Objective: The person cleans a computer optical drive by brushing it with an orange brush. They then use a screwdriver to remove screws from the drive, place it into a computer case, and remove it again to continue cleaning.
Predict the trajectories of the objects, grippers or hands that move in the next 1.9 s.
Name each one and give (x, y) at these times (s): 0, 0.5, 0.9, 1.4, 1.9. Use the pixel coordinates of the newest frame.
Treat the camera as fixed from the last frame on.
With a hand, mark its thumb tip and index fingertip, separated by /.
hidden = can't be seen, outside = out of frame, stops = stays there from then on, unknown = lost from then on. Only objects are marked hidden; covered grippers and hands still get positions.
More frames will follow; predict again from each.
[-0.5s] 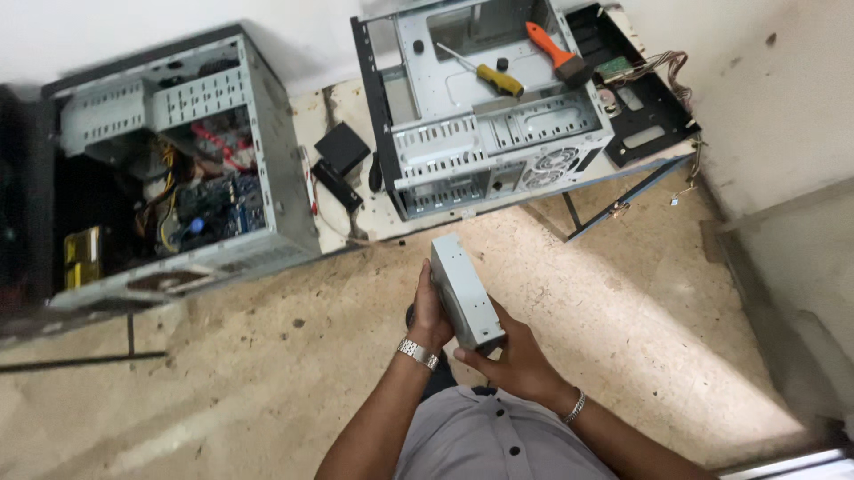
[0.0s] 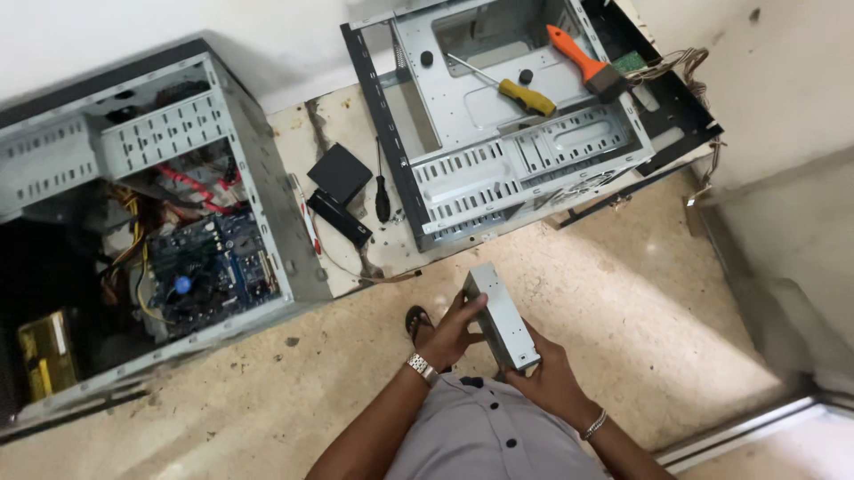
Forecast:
silver optical drive: (502, 317) (489, 301) (482, 281) (479, 271) (480, 267)
left hand: (485, 297)/(484, 282) (482, 294)/(464, 250) (473, 260)/(454, 243) (477, 249)/(462, 237) (476, 238)/(462, 238)
right hand: (501, 368)/(509, 313) (488, 346)/(507, 300) (473, 327)/(493, 281) (477, 316)/(493, 269) (476, 312)/(493, 266)

